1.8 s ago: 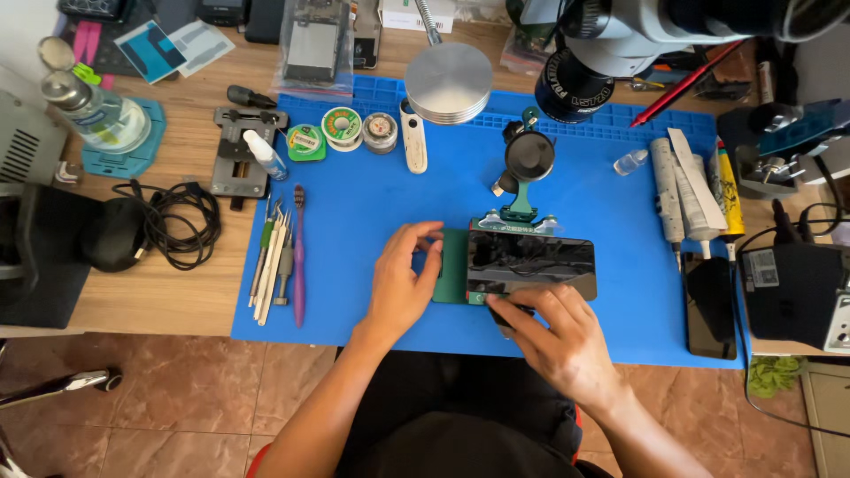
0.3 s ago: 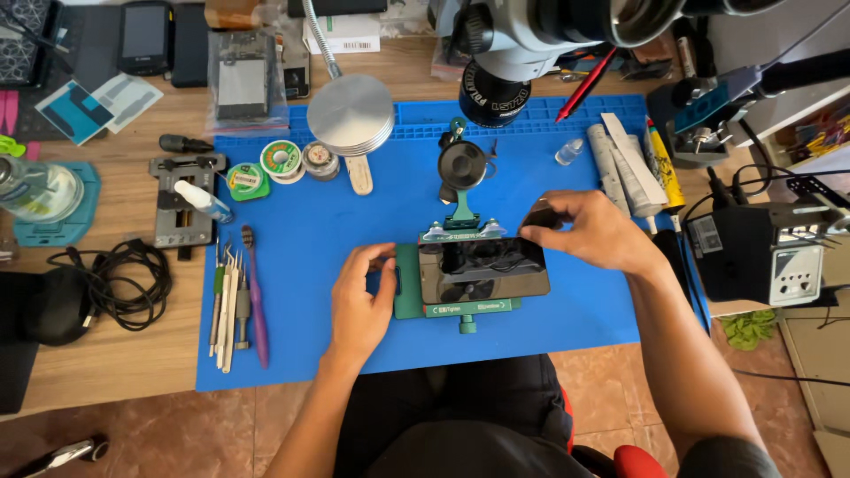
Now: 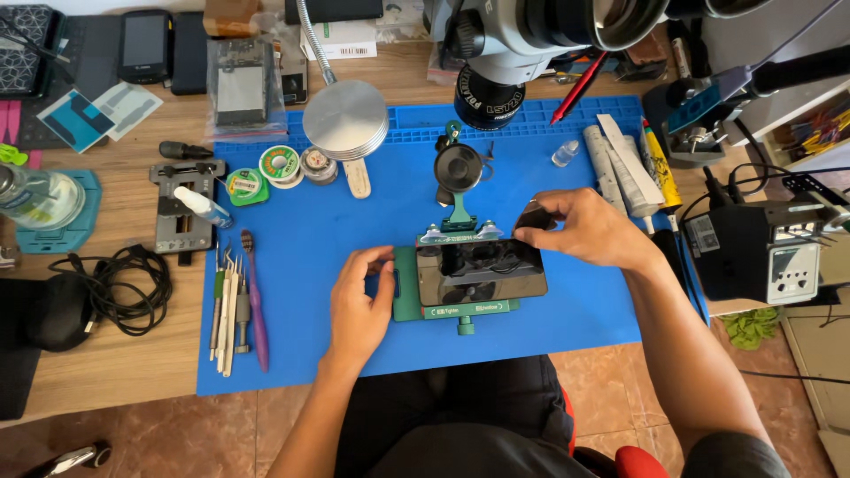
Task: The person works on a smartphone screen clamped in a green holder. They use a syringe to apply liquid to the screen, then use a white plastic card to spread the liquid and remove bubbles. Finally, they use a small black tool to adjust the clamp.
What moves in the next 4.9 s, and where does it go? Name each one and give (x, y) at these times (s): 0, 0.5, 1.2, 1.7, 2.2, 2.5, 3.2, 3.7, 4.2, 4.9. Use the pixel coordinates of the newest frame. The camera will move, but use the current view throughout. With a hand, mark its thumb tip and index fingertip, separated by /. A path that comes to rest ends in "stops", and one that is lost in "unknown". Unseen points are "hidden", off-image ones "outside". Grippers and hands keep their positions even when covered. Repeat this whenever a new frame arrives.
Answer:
black triangular pry pick with metal tips: (534, 216) (527, 216) (520, 215) (522, 216) (542, 214) (563, 229) (482, 310) (474, 308) (441, 315) (448, 314)
right hand: (519, 240)/(523, 238) (513, 239)/(516, 238) (509, 239)/(512, 238) (509, 244)/(519, 242) (531, 239)/(546, 240) (544, 247)/(544, 234) (472, 308)/(468, 306) (463, 309)/(460, 306) (432, 312)/(430, 309) (440, 306)/(440, 308)

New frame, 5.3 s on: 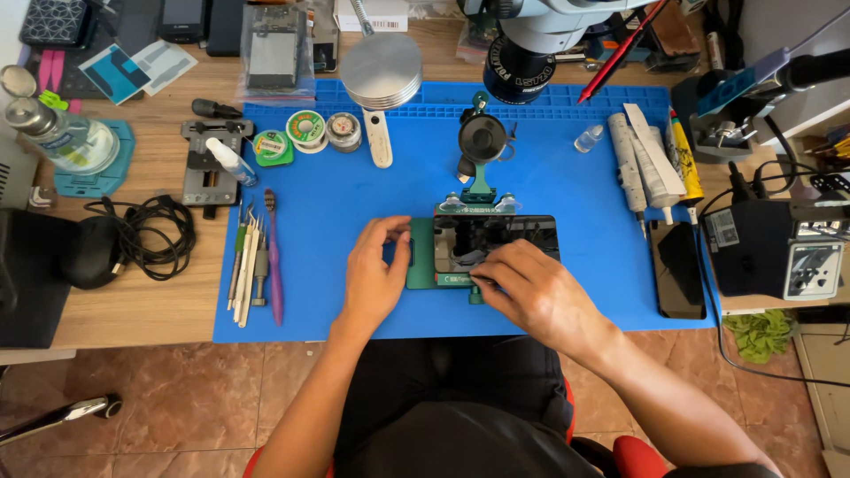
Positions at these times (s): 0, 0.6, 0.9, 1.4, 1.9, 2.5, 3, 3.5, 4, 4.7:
black triangular pry pick with metal tips: (486, 280) (526, 276) (547, 278) (591, 258) (407, 235) (405, 213) (410, 210) (409, 211) (403, 223) (424, 272)
small clear needle-tip bottle: (587, 138) (587, 138) (587, 138) (587, 138) (587, 138) (587, 138) (587, 138) (587, 138) (587, 138) (590, 184)
left hand: (406, 235)/(409, 219) (405, 235)/(410, 220) (404, 235)/(409, 219) (392, 227)/(403, 216) (400, 242)/(410, 210) (422, 219)/(419, 203) (422, 213)/(417, 191) (421, 212)/(417, 190) (417, 221)/(423, 214) (442, 272)/(447, 267)
right hand: (476, 273)/(477, 272) (516, 271)/(516, 270) (536, 272)/(537, 270) (587, 256)/(577, 249) (423, 293)/(421, 249) (593, 222)/(591, 211) (585, 228)/(585, 213) (585, 228)/(583, 214) (589, 163)/(626, 135) (577, 195)/(590, 164)

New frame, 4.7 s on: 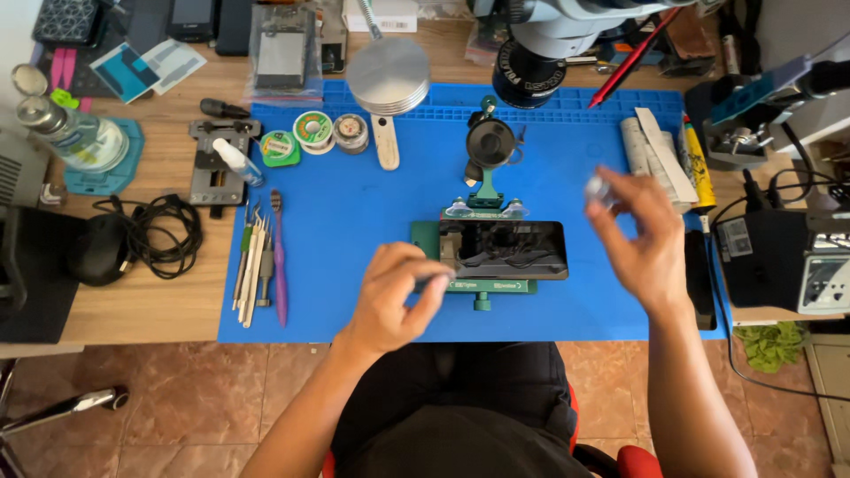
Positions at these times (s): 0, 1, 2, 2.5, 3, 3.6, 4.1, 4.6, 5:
black triangular pry pick with metal tips: (428, 278) (380, 257) (432, 293) hidden hidden (391, 254) (383, 245) (385, 243) (415, 256)
small clear needle-tip bottle: (599, 191) (484, 262) (619, 255) (643, 259) (642, 258) (595, 248) (484, 242) (473, 241) (538, 228)
left hand: (446, 278)/(451, 273) (387, 250)/(403, 251) (442, 296)/(456, 283) (514, 306)/(509, 299) (538, 312)/(536, 301) (400, 251)/(413, 251) (393, 240)/(410, 239) (397, 242)/(412, 240) (428, 255)/(432, 252)
right hand: (586, 203)/(599, 171) (484, 270)/(477, 256) (620, 273)/(617, 243) (639, 274)/(643, 246) (639, 272)/(641, 245) (595, 265)/(600, 234) (481, 252)/(476, 229) (472, 248)/(464, 227) (533, 238)/(537, 217)

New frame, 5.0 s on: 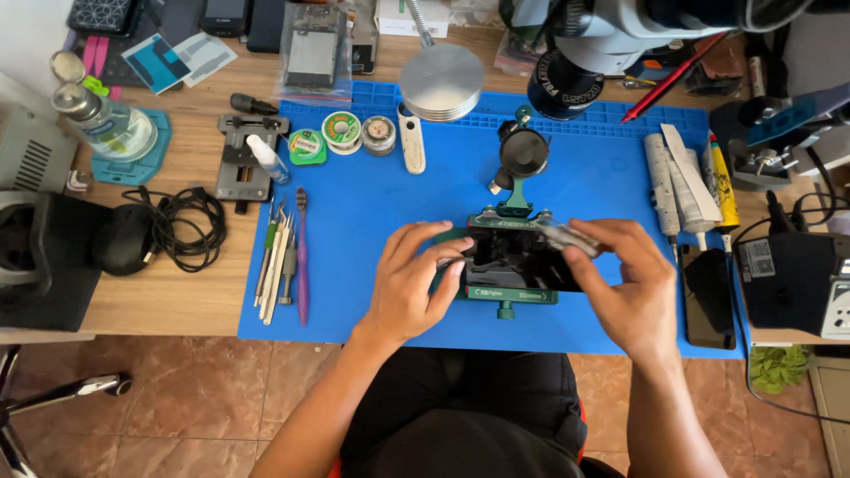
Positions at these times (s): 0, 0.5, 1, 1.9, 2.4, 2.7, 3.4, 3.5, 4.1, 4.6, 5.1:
black triangular pry pick with metal tips: (448, 260) (461, 249) (506, 252) (606, 283) (438, 249) (444, 249) (412, 220) (403, 218) (388, 223) (410, 239) hidden
small clear needle-tip bottle: (572, 239) (626, 250) (635, 261) (655, 261) (651, 258) (650, 258) (616, 229) (610, 228) (595, 202) (613, 235) (625, 231)
left hand: (461, 261)/(464, 257) (471, 249)/(472, 242) (516, 260)/(513, 239) (617, 299)/(595, 295) (450, 247)/(457, 246) (457, 250)/(463, 240) (415, 226)/(396, 196) (407, 223)/(394, 194) (377, 213)/(381, 199) (403, 237)/(405, 235) (494, 294)/(516, 255)
right hand: (567, 249)/(573, 228) (627, 258)/(632, 237) (633, 269)/(638, 249) (657, 272)/(665, 248) (657, 270)/(658, 244) (655, 272)/(656, 242) (617, 239)/(634, 225) (613, 240)/(627, 224) (582, 215)/(611, 186) (601, 249)/(623, 225) (617, 244)/(642, 221)

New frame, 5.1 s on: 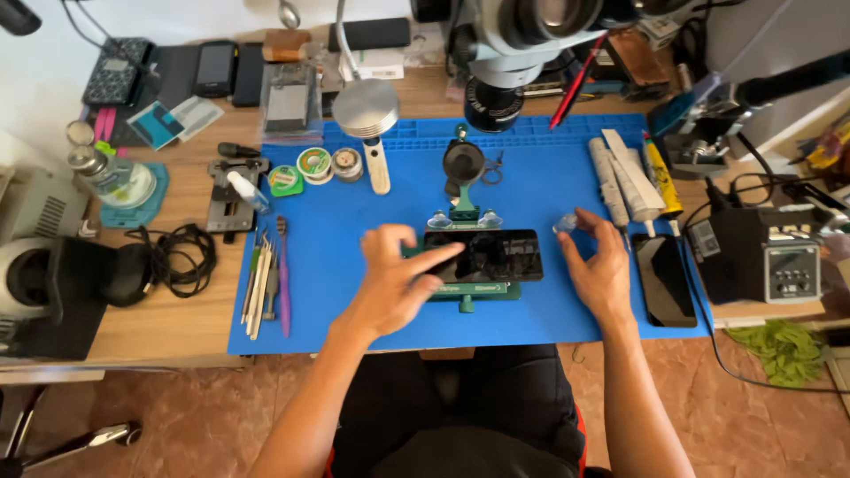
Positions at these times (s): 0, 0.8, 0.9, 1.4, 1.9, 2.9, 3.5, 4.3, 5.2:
small clear needle-tip bottle: (567, 223) (563, 225) (564, 224) (552, 219) (552, 219) (564, 225) (545, 221) (559, 216) (560, 225)
left hand: (438, 281)/(459, 249) (447, 285)/(449, 238) (442, 288)/(440, 239) (373, 249)/(366, 255) (359, 244)/(367, 251) (369, 251)/(359, 278) (358, 247)/(358, 278) stops
right hand: (562, 235)/(578, 211) (559, 239)/(574, 217) (562, 238)/(576, 216) (459, 289)/(470, 265) (401, 304)/(416, 273) (553, 233)/(569, 211) (547, 225)/(542, 213) (559, 222)/(559, 203) (516, 277)/(511, 234)

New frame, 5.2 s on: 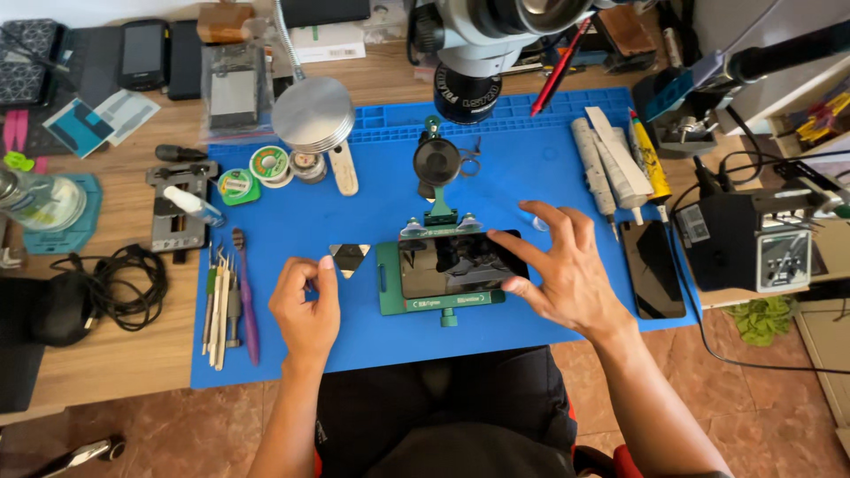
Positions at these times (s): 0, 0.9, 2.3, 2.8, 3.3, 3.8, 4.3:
small clear needle-tip bottle: (541, 223) (541, 223) (541, 223) (558, 292) (526, 316) (532, 318) (535, 319)
right hand: (500, 287)/(493, 235) (525, 274)/(520, 235) (560, 239)/(590, 203) (544, 305)/(557, 268) (518, 327)/(530, 306) stops

